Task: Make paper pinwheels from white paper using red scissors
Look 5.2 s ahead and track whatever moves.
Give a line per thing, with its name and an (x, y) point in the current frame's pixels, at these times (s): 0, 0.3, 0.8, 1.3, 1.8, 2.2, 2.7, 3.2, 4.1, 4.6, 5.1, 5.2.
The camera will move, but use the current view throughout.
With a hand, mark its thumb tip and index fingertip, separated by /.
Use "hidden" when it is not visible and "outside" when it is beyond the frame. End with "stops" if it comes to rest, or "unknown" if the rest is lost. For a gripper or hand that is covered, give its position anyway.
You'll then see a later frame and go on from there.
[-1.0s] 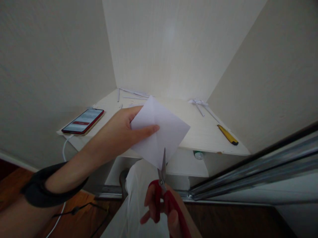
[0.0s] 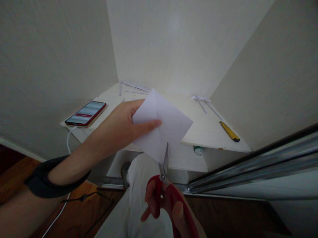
square white paper sheet: (161, 127) (161, 128) (161, 129) (161, 130) (160, 131) (159, 131) (159, 131) (159, 131) (159, 132) (163, 140) (165, 143) (164, 143)
red-handled scissors: (163, 179) (163, 181) (162, 182) (162, 184) (162, 184) (162, 185) (163, 185) (163, 185) (165, 186) (165, 189) stops
left hand: (160, 122)/(156, 125) (160, 123)/(156, 125) (161, 124)/(157, 128) (159, 125)/(156, 128) (159, 125)/(154, 129) (158, 126)/(155, 129) (157, 127)/(154, 129) (158, 126)/(153, 129) (155, 122)/(156, 126) (158, 128)/(146, 138) (161, 133)/(148, 142) (161, 133)/(150, 143)
right hand: (181, 202)/(141, 202) (179, 204)/(141, 205) (171, 196)/(148, 206) (170, 198)/(137, 215) (166, 194)/(142, 222) (167, 195)/(150, 225) (156, 194)/(155, 226) (157, 194)/(158, 228) (160, 193)/(162, 224) (169, 202)/(158, 213) (170, 202)/(157, 217) (166, 201)/(154, 217)

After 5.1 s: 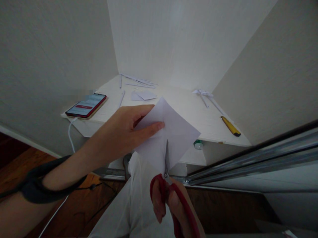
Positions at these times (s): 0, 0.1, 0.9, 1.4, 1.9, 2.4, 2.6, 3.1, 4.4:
square white paper sheet: (166, 134) (166, 134) (162, 134) (162, 134) (162, 135) (162, 135) (162, 136) (163, 138) (154, 179)
red-handled scissors: (166, 178) (166, 178) (166, 177) (167, 178) (166, 178) (166, 178) (166, 179) (168, 180) (194, 168)
left hand: (162, 123)/(150, 133) (163, 123)/(151, 134) (160, 124)/(150, 132) (159, 124)/(147, 133) (158, 125)/(149, 134) (158, 126)/(149, 134) (160, 127)/(151, 134) (161, 130)/(149, 138) (160, 165)/(153, 171)
right hand: (171, 189)/(157, 204) (167, 188)/(155, 203) (164, 188)/(159, 212) (163, 187)/(160, 212) (161, 185)/(160, 211) (164, 187)/(160, 211) (164, 189)/(162, 214) (164, 187)/(161, 210) (182, 188)/(176, 181)

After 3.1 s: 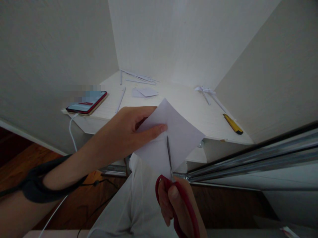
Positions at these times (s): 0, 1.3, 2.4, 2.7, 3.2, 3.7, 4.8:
square white paper sheet: (167, 135) (156, 176) (165, 131) (154, 131) (137, 119) (147, 131) (153, 131)
red-handled scissors: (171, 177) (198, 166) (201, 151) (198, 157) (154, 183) (151, 187) (148, 186)
left hand: (165, 127)/(152, 135) (163, 163)/(155, 168) (164, 152)/(160, 163) (155, 156)/(154, 175) (131, 148)/(133, 165) (133, 155)/(130, 177) (140, 156)/(138, 180)
right hand: (168, 184)/(163, 207) (186, 186)/(179, 179) (176, 147)/(176, 152) (182, 159)/(175, 165) (155, 208)/(138, 207) (148, 212)/(131, 199) (149, 205)/(127, 192)

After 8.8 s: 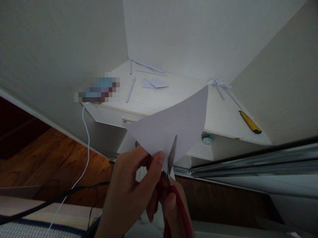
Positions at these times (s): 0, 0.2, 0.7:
right hand: (169, 194)/(142, 200) (168, 193)/(147, 205) (167, 193)/(142, 203)

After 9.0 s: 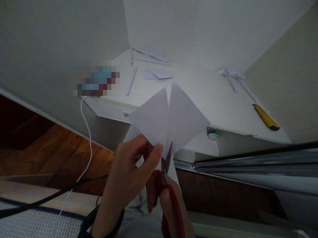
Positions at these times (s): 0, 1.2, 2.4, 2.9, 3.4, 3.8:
square white paper sheet: (169, 120) (177, 118) (176, 118) (174, 116) stops
left hand: (158, 146)/(152, 163) (164, 151)/(162, 167) (165, 152)/(163, 169) (164, 150)/(160, 169) (163, 151)/(159, 168) (161, 151)/(157, 170)
right hand: (162, 189)/(149, 200) (166, 190)/(151, 194) (167, 189)/(154, 199) (165, 188)/(154, 201) (166, 187)/(155, 198) (165, 191)/(153, 201)

